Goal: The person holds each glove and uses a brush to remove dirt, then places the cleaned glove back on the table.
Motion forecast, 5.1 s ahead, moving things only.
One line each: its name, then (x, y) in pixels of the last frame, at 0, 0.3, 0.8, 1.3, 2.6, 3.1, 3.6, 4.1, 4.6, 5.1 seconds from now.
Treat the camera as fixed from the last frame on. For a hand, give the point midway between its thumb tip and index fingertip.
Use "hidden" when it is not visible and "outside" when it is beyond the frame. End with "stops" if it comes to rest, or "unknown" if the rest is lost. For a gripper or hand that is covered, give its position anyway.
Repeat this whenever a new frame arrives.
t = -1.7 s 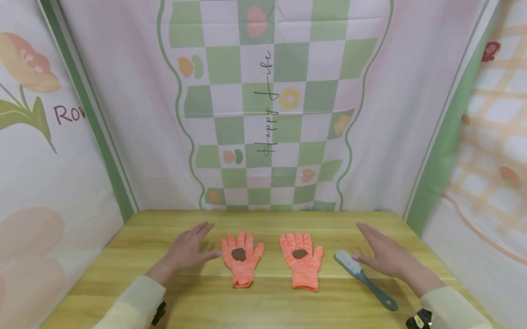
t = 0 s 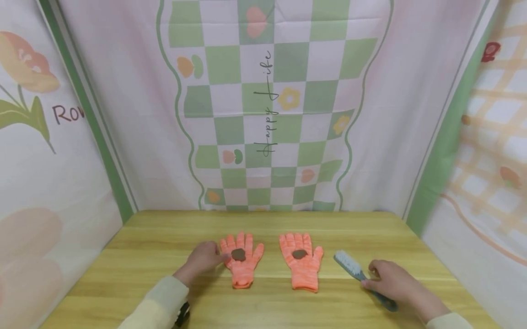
blue-gray scrub brush: (363, 279) (364, 279) (364, 279) (365, 279) (365, 279) (364, 279) (366, 280) (367, 276) (368, 271) (360, 260)
flat brown dirt patch: (238, 255) (238, 255) (238, 255) (238, 255) (233, 248) stops
left hand: (234, 258) (235, 258) (234, 258) (232, 259) (233, 249) (238, 245) (236, 244) (234, 242) (236, 244) (237, 246)
right hand: (376, 278) (377, 282) (378, 283) (379, 284) (380, 285) (379, 284) (379, 286) (381, 283) (379, 277) (371, 267)

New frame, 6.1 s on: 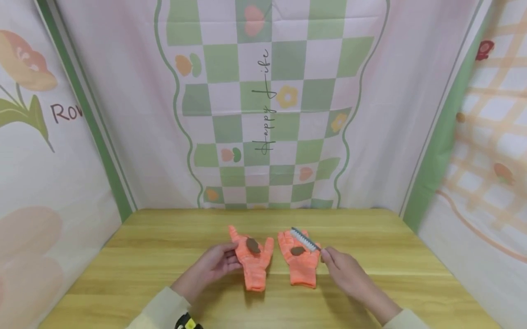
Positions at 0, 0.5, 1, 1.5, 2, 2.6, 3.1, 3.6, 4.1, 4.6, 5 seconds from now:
blue-gray scrub brush: (319, 250) (304, 253) (295, 258) (294, 262) (293, 263) (292, 263) (289, 261) (290, 266) (294, 264) (287, 259) (288, 261)
flat brown dirt patch: (253, 246) (260, 246) (263, 244) (263, 247) (262, 248) (261, 250) (259, 251) (258, 253) (261, 259) (263, 263) (263, 266)
left hand: (252, 243) (258, 244) (263, 244) (266, 248) (262, 247) stops
right hand: (331, 255) (318, 260) (310, 268) (309, 272) (309, 274) (310, 272) (306, 271) (308, 276) (311, 273) (303, 268) (304, 271)

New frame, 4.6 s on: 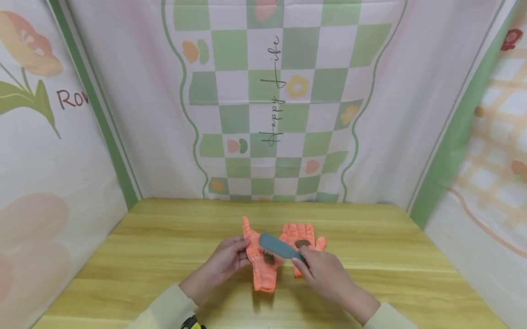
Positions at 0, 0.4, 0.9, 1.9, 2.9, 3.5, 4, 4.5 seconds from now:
blue-gray scrub brush: (292, 253) (293, 255) (296, 255) (299, 251) (295, 248) (299, 252) (304, 250) (295, 247)
flat brown dirt patch: (268, 257) (268, 259) (272, 269) (280, 289) stops
right hand: (308, 263) (309, 266) (313, 265) (316, 260) (308, 254) (316, 261) (320, 259) (311, 256)

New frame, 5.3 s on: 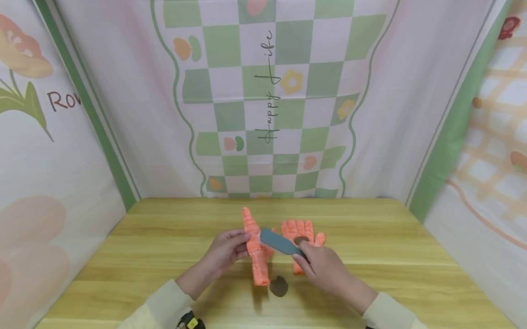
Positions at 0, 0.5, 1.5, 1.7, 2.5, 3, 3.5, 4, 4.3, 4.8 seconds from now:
blue-gray scrub brush: (291, 249) (303, 253) (289, 246) (287, 249) (293, 257) (301, 248) (291, 245) (293, 249) (301, 254) (293, 242)
right hand: (308, 258) (319, 261) (303, 252) (303, 256) (310, 265) (316, 257) (304, 250) (310, 258) (317, 260) (307, 250)

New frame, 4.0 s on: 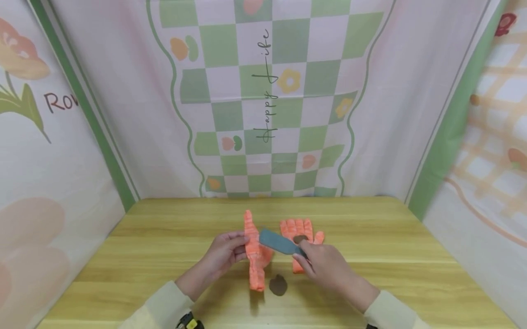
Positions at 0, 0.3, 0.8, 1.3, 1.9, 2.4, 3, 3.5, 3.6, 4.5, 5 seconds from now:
blue-gray scrub brush: (292, 248) (300, 252) (292, 241) (287, 243) (296, 248) (304, 247) (289, 251) (293, 254) (295, 254) (301, 244) (289, 249)

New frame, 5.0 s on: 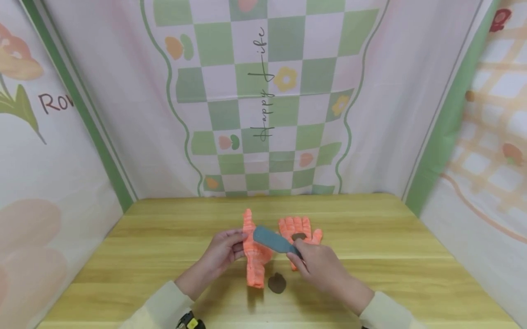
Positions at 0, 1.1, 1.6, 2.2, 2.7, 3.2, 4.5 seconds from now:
orange knit glove: (255, 249) (252, 245) (253, 246) (254, 247) (257, 247) (262, 248) (267, 251)
blue-gray scrub brush: (287, 247) (302, 248) (298, 241) (292, 240) (287, 234) (278, 236) (275, 236)
right hand: (303, 255) (318, 258) (314, 252) (303, 250) (297, 245) (285, 245) (277, 245)

